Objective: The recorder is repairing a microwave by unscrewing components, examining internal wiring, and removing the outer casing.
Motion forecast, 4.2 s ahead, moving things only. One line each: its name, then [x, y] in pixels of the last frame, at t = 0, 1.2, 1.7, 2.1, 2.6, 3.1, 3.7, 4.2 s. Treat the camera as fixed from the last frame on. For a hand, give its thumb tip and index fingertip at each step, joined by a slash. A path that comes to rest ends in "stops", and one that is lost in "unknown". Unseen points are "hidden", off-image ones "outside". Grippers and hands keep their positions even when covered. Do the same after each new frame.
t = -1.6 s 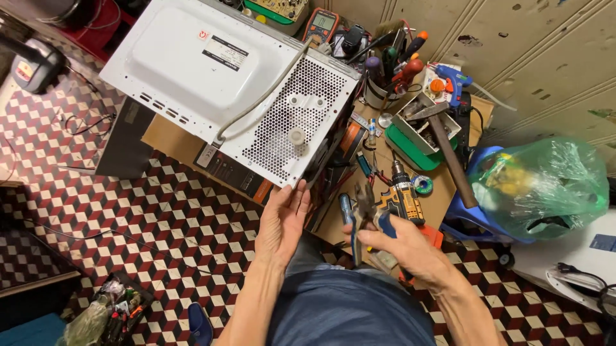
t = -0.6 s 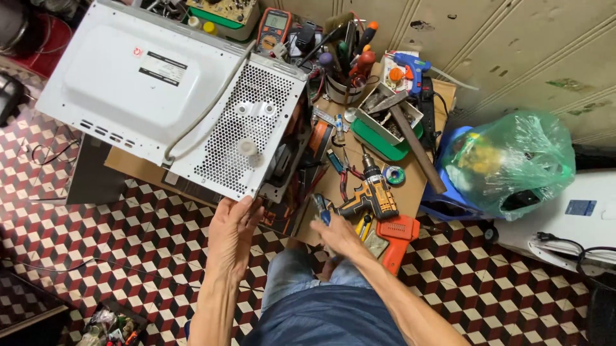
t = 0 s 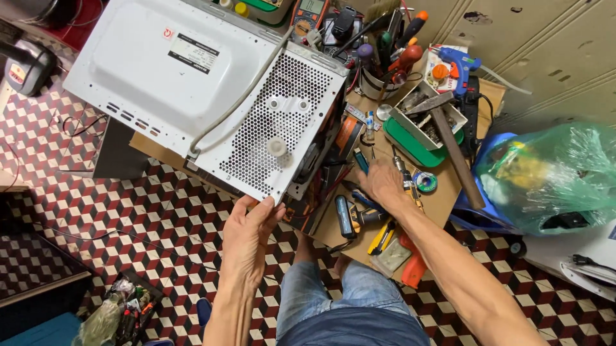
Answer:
red-handled needle-nose pliers: [373, 159] [381, 152] [447, 169] [402, 217] [311, 266] [276, 251] [263, 242] [259, 246]
left hand: [268, 199]/[268, 192] [315, 187]/[271, 184] [308, 186]/[295, 180] [295, 208]/[277, 188] [256, 209]/[266, 204] [256, 204]/[259, 213] [257, 200]/[255, 214] [259, 201]/[261, 214]
right hand: [358, 177]/[374, 173] [375, 156]/[383, 150] [455, 158]/[448, 153] [408, 225]/[388, 201] [303, 267]/[301, 239] [269, 249]/[255, 250] [251, 241]/[244, 241] [249, 243]/[241, 235]

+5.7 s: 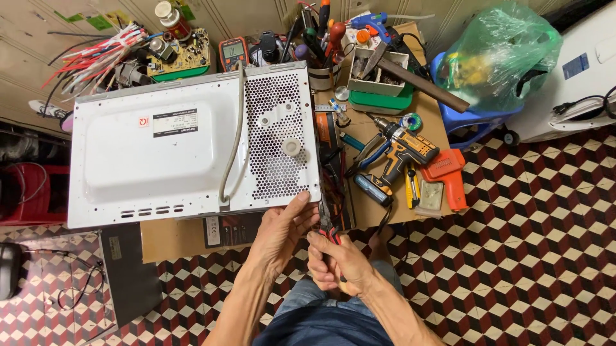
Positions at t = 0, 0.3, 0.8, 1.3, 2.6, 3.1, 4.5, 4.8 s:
red-handled needle-nose pliers: [327, 231] [330, 229] [337, 223] [338, 219] [333, 224] [338, 194] [343, 188] [345, 188]
left hand: [303, 194]/[314, 201] [305, 193]/[314, 200] [310, 192]/[321, 206] [312, 192]/[313, 209] [307, 193]/[316, 213] [286, 199]/[303, 195] [293, 200]/[313, 187] [295, 196]/[314, 187]
right hand: [313, 233]/[322, 257] [315, 232]/[324, 257] [327, 230]/[321, 249] [326, 221]/[332, 242] [320, 225]/[316, 242] [336, 210]/[353, 210] [346, 202]/[335, 190] [342, 204]/[346, 197]

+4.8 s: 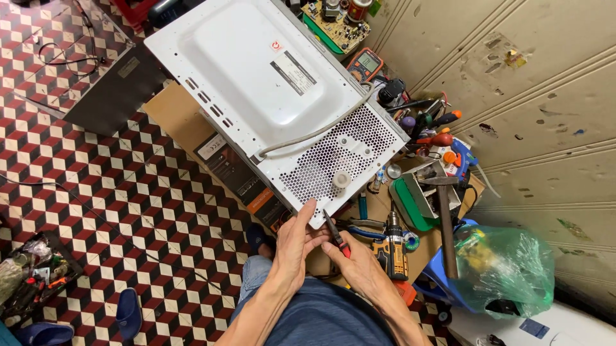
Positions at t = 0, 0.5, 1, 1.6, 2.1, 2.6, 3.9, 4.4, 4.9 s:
right hand: [326, 245]/[330, 242] [332, 246]/[343, 236] [336, 245]/[337, 227] [333, 245]/[333, 229] [332, 244]/[334, 231] [331, 245]/[329, 232] [338, 242]/[346, 236] [333, 242]/[343, 236] [337, 242]/[349, 236]

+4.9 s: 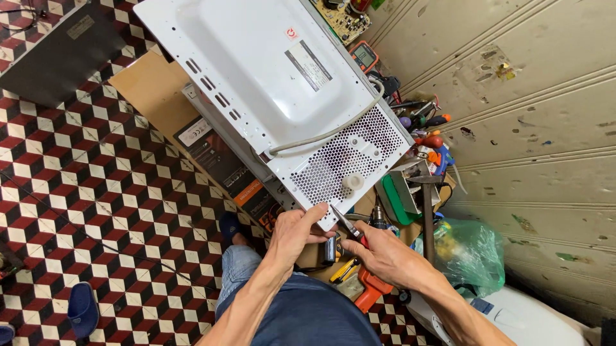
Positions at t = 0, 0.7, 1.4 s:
left hand: [322, 205]/[331, 221] [321, 206]/[330, 223] [317, 204]/[323, 200]
right hand: [344, 242]/[352, 235] [343, 244]/[350, 228] [348, 243]/[338, 242]

